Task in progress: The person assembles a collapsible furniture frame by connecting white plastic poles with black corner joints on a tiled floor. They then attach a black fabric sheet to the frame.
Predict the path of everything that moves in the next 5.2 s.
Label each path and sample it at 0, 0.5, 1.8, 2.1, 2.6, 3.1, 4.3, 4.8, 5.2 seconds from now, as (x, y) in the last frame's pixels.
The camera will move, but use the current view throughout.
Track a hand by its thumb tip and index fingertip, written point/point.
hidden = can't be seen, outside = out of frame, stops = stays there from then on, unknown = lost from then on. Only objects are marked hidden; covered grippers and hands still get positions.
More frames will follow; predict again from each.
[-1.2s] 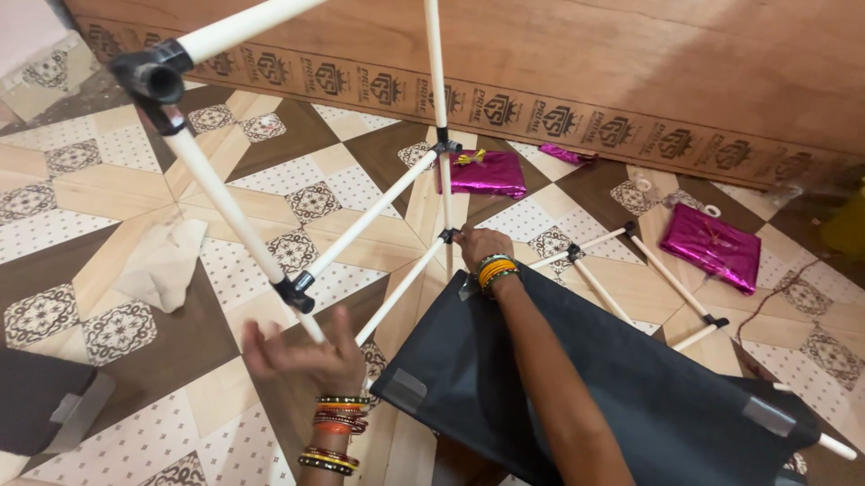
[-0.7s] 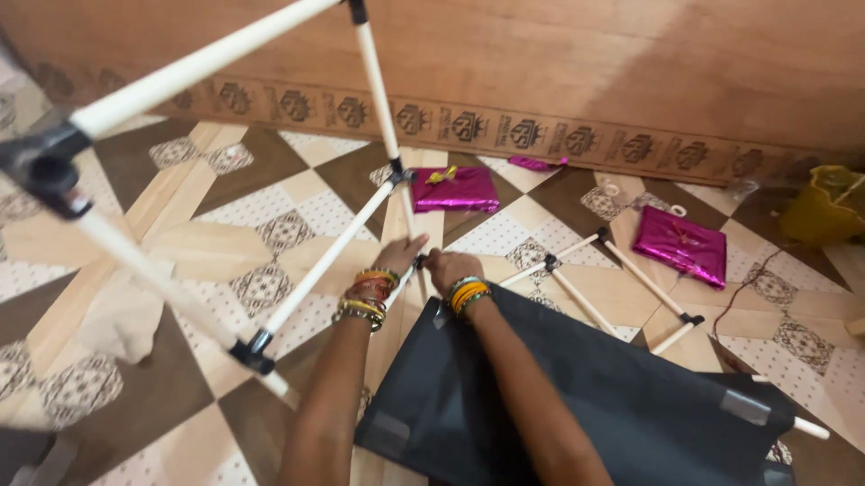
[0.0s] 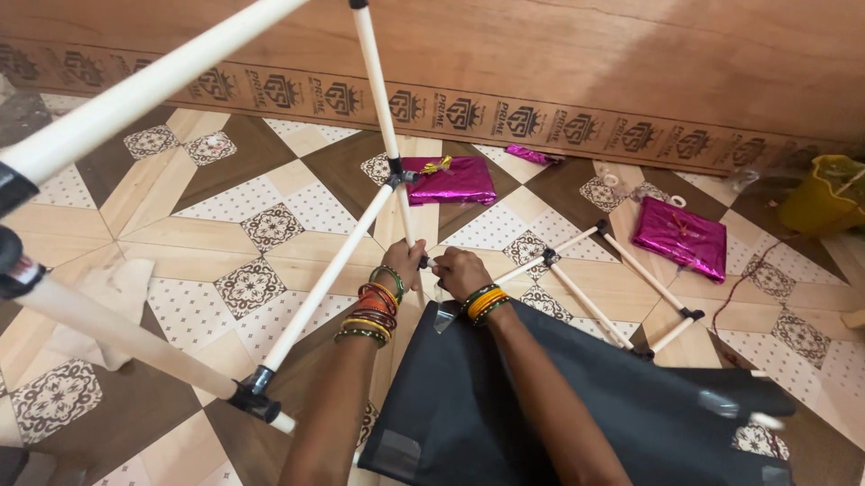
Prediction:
white pole side frame with black joints: (328, 277) (341, 290) (270, 311) (238, 307) (215, 251) (183, 265) (122, 292) (105, 334) (116, 335)
black fabric shelf on poles: (568, 405) (590, 405) (451, 413) (433, 408) (406, 381) (401, 351) (412, 362) (410, 367) (411, 372)
white pole side frame with black joints: (589, 302) (589, 302) (589, 302) (605, 316) (673, 285) (790, 249) (755, 298) (765, 293) (775, 298)
left hand: (425, 241)/(424, 259) (423, 247)/(421, 262) (338, 257)/(322, 269) (317, 254)/(310, 276) (245, 260)/(254, 284) (216, 266)/(231, 291) (225, 264)/(240, 288) stops
right hand: (436, 267)/(436, 266) (434, 266)/(436, 272) (652, 387)/(648, 393) (624, 383)/(639, 389) (735, 364)/(709, 372) (779, 338)/(735, 354) (792, 398)/(753, 419) (802, 400)/(764, 417) (811, 408)/(769, 431)

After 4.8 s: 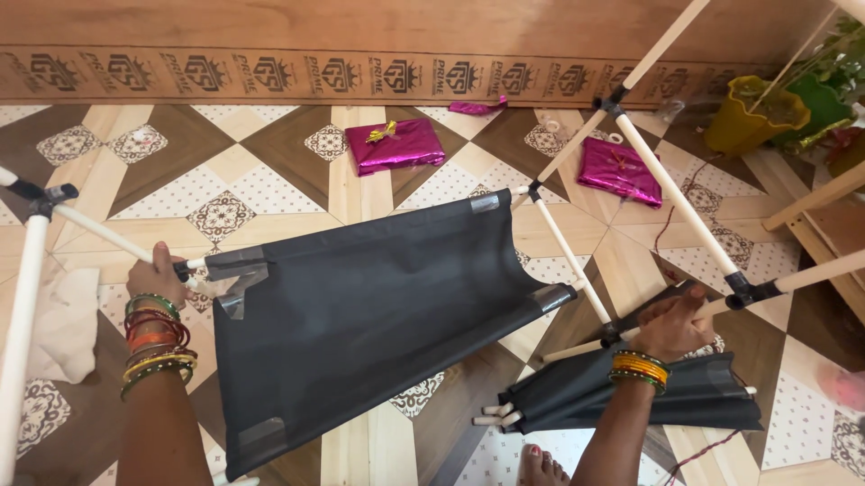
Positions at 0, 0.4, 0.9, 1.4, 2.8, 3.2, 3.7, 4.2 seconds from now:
white pole side frame with black joints: (24, 317) (39, 315) (35, 317) (31, 314) (104, 289) (182, 285) stops
black fabric shelf on poles: (372, 317) (373, 322) (374, 320) (374, 320) (380, 309) (382, 314) (369, 313) (353, 318)
white pole side frame with black joints: (674, 196) (684, 199) (679, 198) (671, 197) (640, 189) (642, 193) (640, 192) (624, 185)
left hand: (161, 242)/(183, 265) (165, 240)/(186, 265) (167, 237)/(186, 262) (166, 237)/(186, 262) (203, 228)/(171, 248) (237, 214)/(150, 233) (562, 310)/(561, 284) (573, 323)/(567, 320)
right hand: (704, 282)/(677, 303) (712, 289)/(682, 314) (708, 288)/(675, 313) (705, 285)/(673, 304) (660, 283)/(642, 300) (624, 296)/(610, 302) (628, 302)/(601, 310) (629, 294)/(601, 303)

